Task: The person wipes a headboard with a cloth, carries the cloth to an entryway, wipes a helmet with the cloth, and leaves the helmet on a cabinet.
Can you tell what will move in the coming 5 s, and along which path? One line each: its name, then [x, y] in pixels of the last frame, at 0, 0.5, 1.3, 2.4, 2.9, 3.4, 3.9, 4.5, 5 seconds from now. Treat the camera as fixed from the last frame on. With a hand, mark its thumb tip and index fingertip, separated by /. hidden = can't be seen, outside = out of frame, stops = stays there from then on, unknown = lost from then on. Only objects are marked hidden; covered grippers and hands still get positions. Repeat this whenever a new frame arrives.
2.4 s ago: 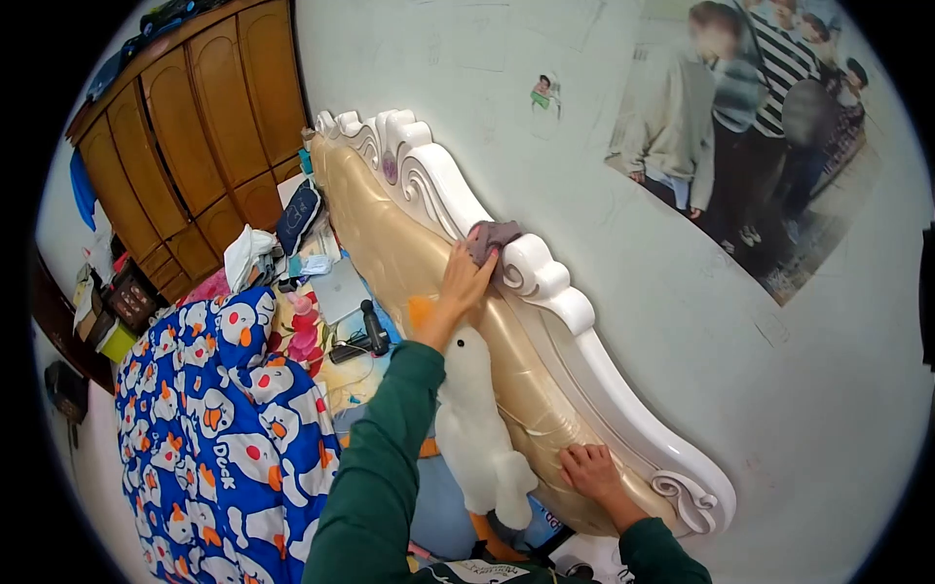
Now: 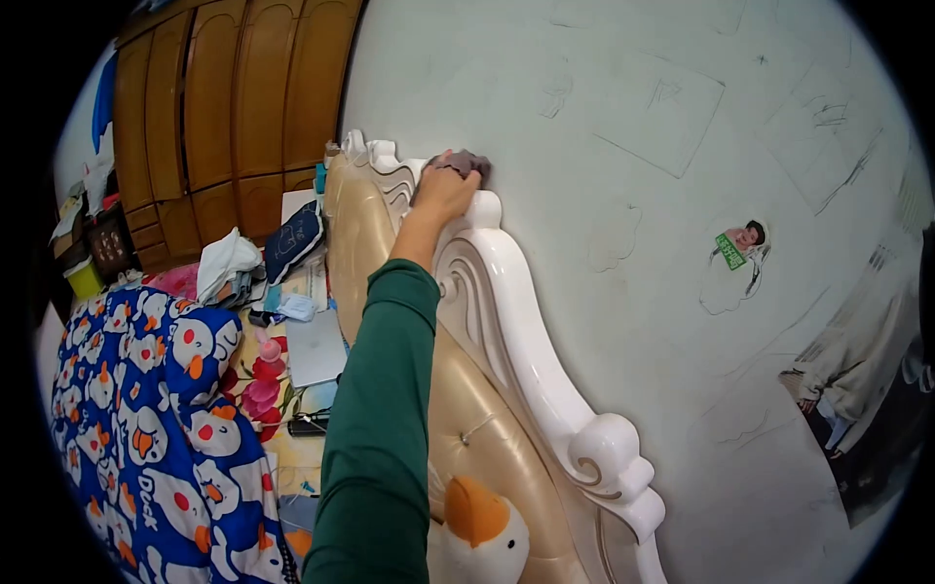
purple-grey cleaning cloth: hidden [429, 228] [416, 278] [406, 309] [404, 289] [404, 272] [511, 413] [602, 412] [649, 505]

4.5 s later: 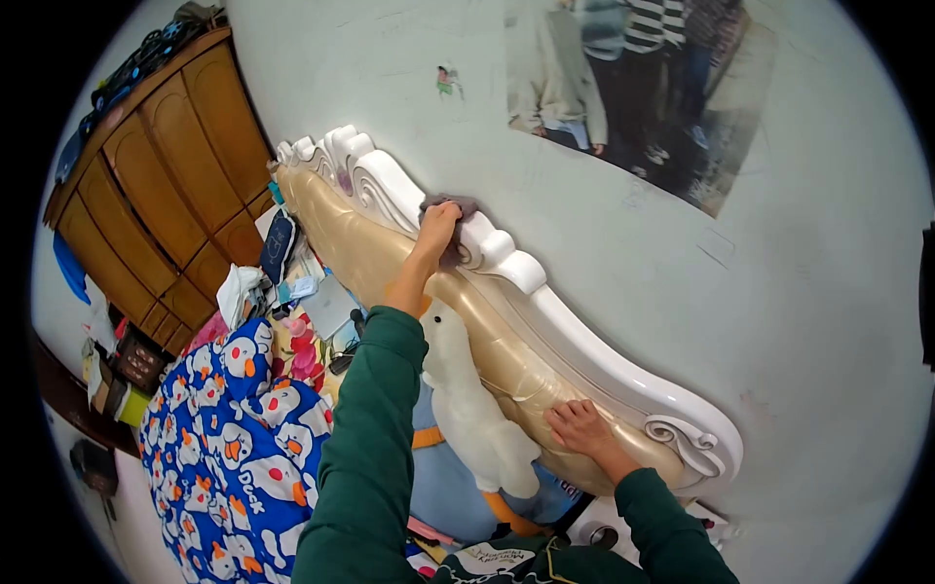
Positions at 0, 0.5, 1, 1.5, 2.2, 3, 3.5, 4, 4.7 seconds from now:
purple-grey cleaning cloth: [450, 212] [510, 258] [499, 330] [494, 343] [614, 429] [722, 468] [606, 520] [668, 490] [611, 500]
left hand: [457, 212]/[468, 216] [528, 273]/[526, 257] [515, 332]/[505, 316] [540, 357]/[528, 348] [651, 438]/[644, 429] [602, 548]/[596, 525] outside outside outside
right hand: [556, 429]/[550, 414] [554, 429]/[550, 413] [555, 430]/[553, 415] [557, 437]/[558, 427] [621, 565]/[618, 561] [718, 479]/[730, 472] [622, 513]/[625, 504] [661, 485]/[677, 484] [615, 493]/[618, 482]

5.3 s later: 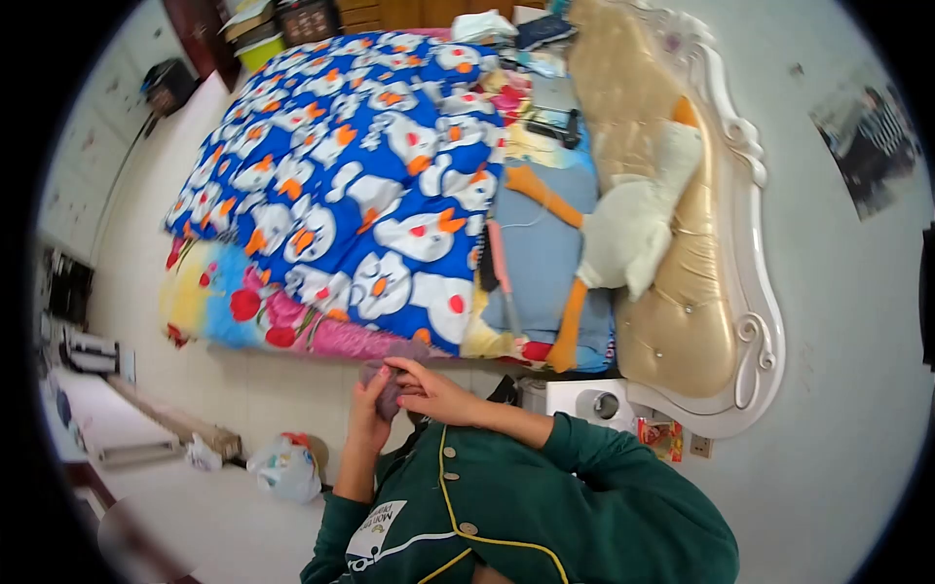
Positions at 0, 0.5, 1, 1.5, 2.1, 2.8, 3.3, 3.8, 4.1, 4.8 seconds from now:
purple-grey cleaning cloth: [392, 383] [258, 465] [202, 441] [165, 436] [138, 371] [122, 334] [112, 372] [99, 390] [89, 352] [79, 321]
blue duck-print quilt: [351, 175] [351, 175] [331, 162] [334, 147] [316, 155] [297, 160] [278, 156] [275, 152] [206, 88] [206, 88]
left hand: [385, 373]/[390, 356] [242, 460]/[248, 457] [191, 441]/[197, 439] [158, 435]/[163, 435] [133, 370]/[140, 369] [118, 335]/[123, 333] [109, 371]/[112, 371] [97, 390]/[100, 390] [86, 353]/[90, 352] [77, 324]/[79, 323]
right hand: [401, 402]/[386, 363] [324, 373]/[319, 369] [250, 305]/[251, 288] [253, 254]/[258, 249] [191, 248]/[186, 235] [186, 265]/[185, 266] [176, 276]/[172, 259] [173, 282]/[174, 282] [128, 298]/[131, 299] [124, 241]/[127, 243]

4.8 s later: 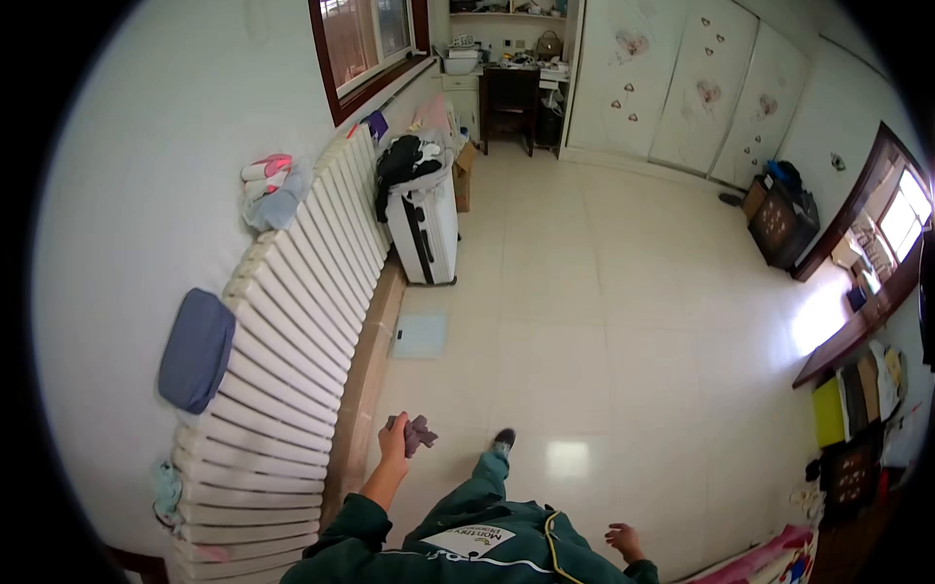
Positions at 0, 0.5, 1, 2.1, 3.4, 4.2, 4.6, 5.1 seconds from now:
purple-grey cleaning cloth: [415, 434] [570, 273] [617, 223] [702, 177] [785, 196] [814, 217] [844, 233] [851, 218]
left hand: [406, 414]/[409, 429] [572, 257]/[572, 265] [613, 211]/[614, 219] [701, 170]/[700, 175] [785, 192]/[784, 195] [815, 214]/[815, 215] [845, 231]/[844, 232] [850, 219]/[851, 219]
right hand: [610, 532]/[608, 527] [636, 458]/[635, 452] [693, 350]/[689, 348] [716, 287]/[713, 290] [769, 270]/[766, 274] [821, 272]/[819, 274] [832, 293]/[830, 295] [854, 292]/[852, 293]

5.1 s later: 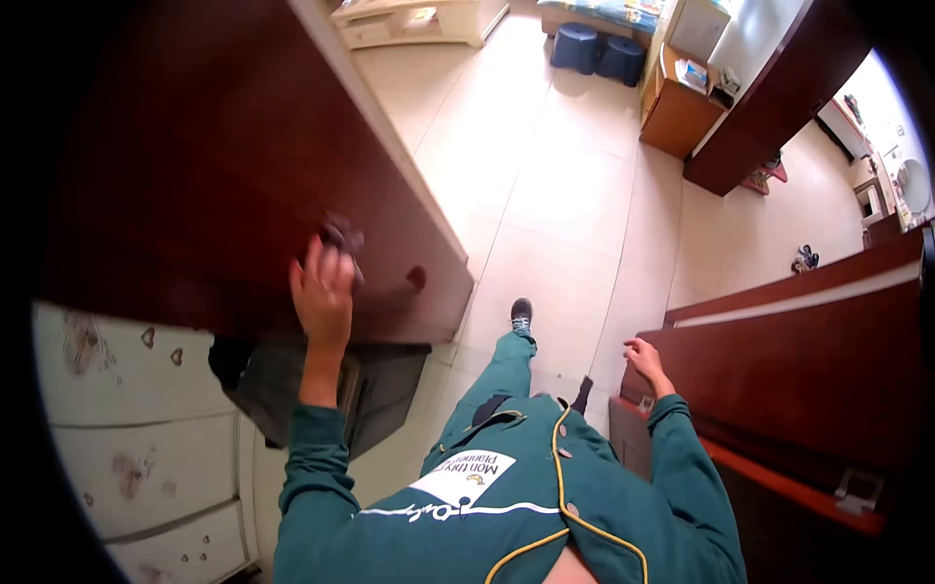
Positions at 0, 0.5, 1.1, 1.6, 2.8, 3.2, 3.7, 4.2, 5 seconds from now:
purple-grey cleaning cloth: [340, 242] [456, 224] [442, 90] [372, 81] [253, 81] [224, 78] [219, 99] [169, 75] [156, 89]
left hand: [344, 266]/[344, 260] [460, 225]/[457, 218] [426, 85]/[436, 86] [355, 83]/[362, 81] [244, 85]/[248, 84] [219, 79]/[222, 79] [211, 103]/[212, 105] [169, 76]/[165, 77] [160, 89]/[157, 90]
right hand: [627, 350]/[623, 344] [629, 261]/[623, 262] [553, 60]/[550, 64] outside outside outside [211, 14]/[209, 15] [191, 43]/[190, 45] [180, 66]/[179, 69]

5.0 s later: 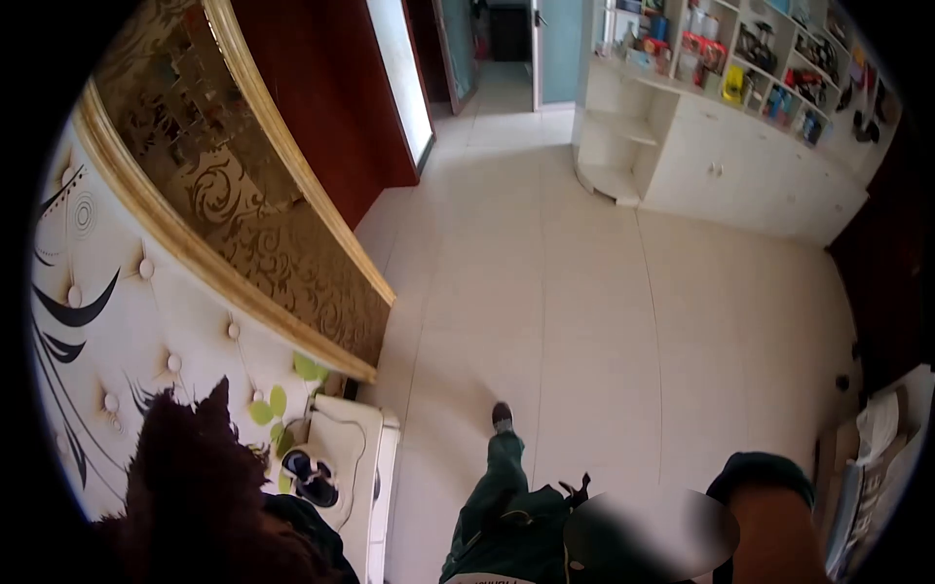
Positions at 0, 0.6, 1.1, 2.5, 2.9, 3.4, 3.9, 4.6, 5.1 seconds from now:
purple-grey cleaning cloth: [197, 482] [233, 167] [202, 505] [389, 442] [614, 281] [736, 206] [801, 196] [825, 167] [843, 180]
cream helmet with clear visor: [310, 479] [310, 479] [310, 479] [563, 334] [710, 317] [782, 254] [816, 231] [832, 181] [848, 187]
left hand: [270, 455]/[224, 424] [288, 176]/[254, 154] [196, 515]/[192, 525] [375, 421]/[380, 426] [624, 253]/[618, 272] [747, 195]/[748, 218] [804, 181]/[804, 196] [827, 158]/[825, 168] [843, 172]/[842, 179]
right hand: [673, 544]/[649, 514] [548, 217]/[530, 215] [351, 382]/[336, 384] [625, 297]/[601, 301] [775, 299]/[750, 291] [818, 246]/[808, 239] [835, 232]/[826, 232] [846, 190]/[843, 191] [855, 199]/[849, 195]

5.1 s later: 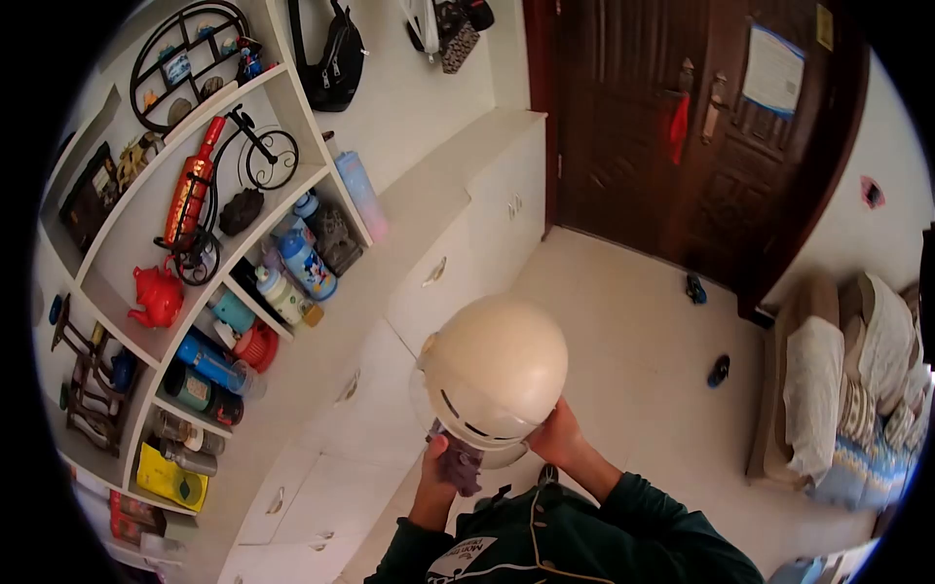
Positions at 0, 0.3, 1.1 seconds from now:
purple-grey cleaning cloth: [459, 464] [505, 369] [449, 206]
cream helmet with clear visor: [494, 371] [521, 192] [429, 105]
left hand: [436, 437]/[457, 415] [494, 349]/[503, 337] [435, 190]/[439, 196]
right hand: [544, 387]/[516, 386] [552, 282]/[534, 285] [432, 161]/[427, 174]

